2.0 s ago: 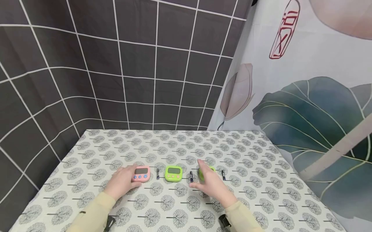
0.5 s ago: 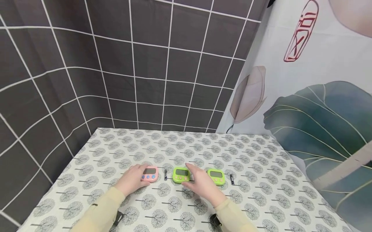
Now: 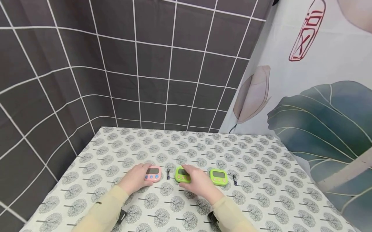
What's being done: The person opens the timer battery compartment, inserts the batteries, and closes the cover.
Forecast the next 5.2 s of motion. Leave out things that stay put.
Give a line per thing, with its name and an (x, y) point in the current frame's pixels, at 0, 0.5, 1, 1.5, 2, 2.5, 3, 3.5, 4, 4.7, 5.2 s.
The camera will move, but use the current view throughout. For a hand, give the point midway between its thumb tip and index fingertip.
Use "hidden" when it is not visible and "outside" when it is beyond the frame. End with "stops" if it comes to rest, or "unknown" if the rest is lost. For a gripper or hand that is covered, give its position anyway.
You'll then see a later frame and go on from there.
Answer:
left hand: (153, 175) (155, 176) (154, 177) (154, 177) (154, 178) (155, 179) (156, 180) (155, 178) (156, 178) (157, 177) (159, 170)
right hand: (183, 176) (179, 176) (176, 176) (171, 175) (167, 175) (161, 177) (159, 179) (160, 180) (159, 180) (161, 175) (164, 169)

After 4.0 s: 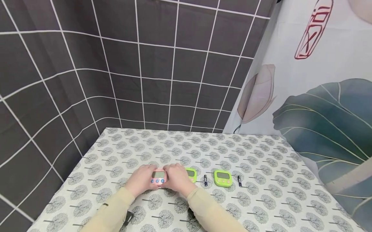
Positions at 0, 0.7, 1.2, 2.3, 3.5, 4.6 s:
pink digital timer: (159, 177) (159, 176) (162, 170) (165, 172) (165, 168) (163, 165)
left hand: (160, 179) (160, 178) (163, 171) (167, 173) (164, 169) (163, 166)
right hand: (162, 180) (164, 176) (168, 170) (171, 170) (168, 169) (164, 173)

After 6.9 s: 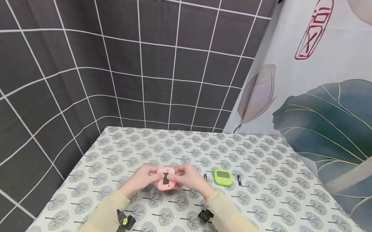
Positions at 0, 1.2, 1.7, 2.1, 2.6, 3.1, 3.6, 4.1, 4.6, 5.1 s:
pink battery cover: (171, 175) (172, 177) (170, 176) (172, 172) (173, 172) (173, 179) (176, 189) (176, 195) stops
left hand: (166, 176) (165, 173) (164, 171) stops
right hand: (170, 179) (171, 178) (170, 176) (174, 171) (174, 169) (174, 174) (177, 186) (177, 193) (178, 194) (177, 191)

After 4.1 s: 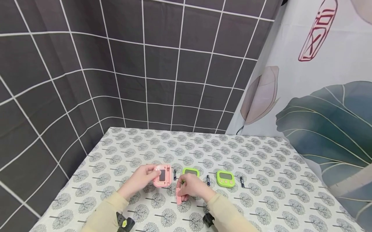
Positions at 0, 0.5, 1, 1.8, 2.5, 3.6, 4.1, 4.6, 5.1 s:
black AAA battery: (175, 175) (175, 175) (175, 175) (175, 174) (175, 175) (177, 178) (175, 181) (172, 183) (172, 183)
right hand: (180, 194) (181, 195) (179, 192) (178, 179) (175, 178) (178, 179) (176, 183) (173, 186) (174, 185)

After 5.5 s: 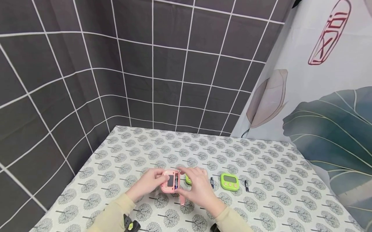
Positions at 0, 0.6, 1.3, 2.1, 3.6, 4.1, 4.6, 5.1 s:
right hand: (178, 180) (178, 187) (178, 186) (179, 184) (182, 191) (185, 199) stops

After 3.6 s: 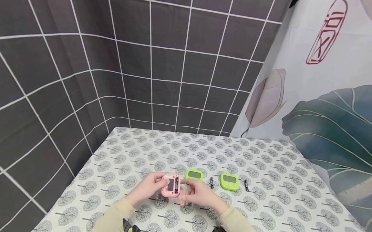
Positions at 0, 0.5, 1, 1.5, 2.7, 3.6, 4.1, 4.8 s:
pink battery cover: (182, 199) (182, 199) (182, 197) (183, 197) (182, 196) (182, 186) stops
right hand: (181, 191) (185, 199) (183, 201) (183, 201) (182, 193) (183, 183) stops

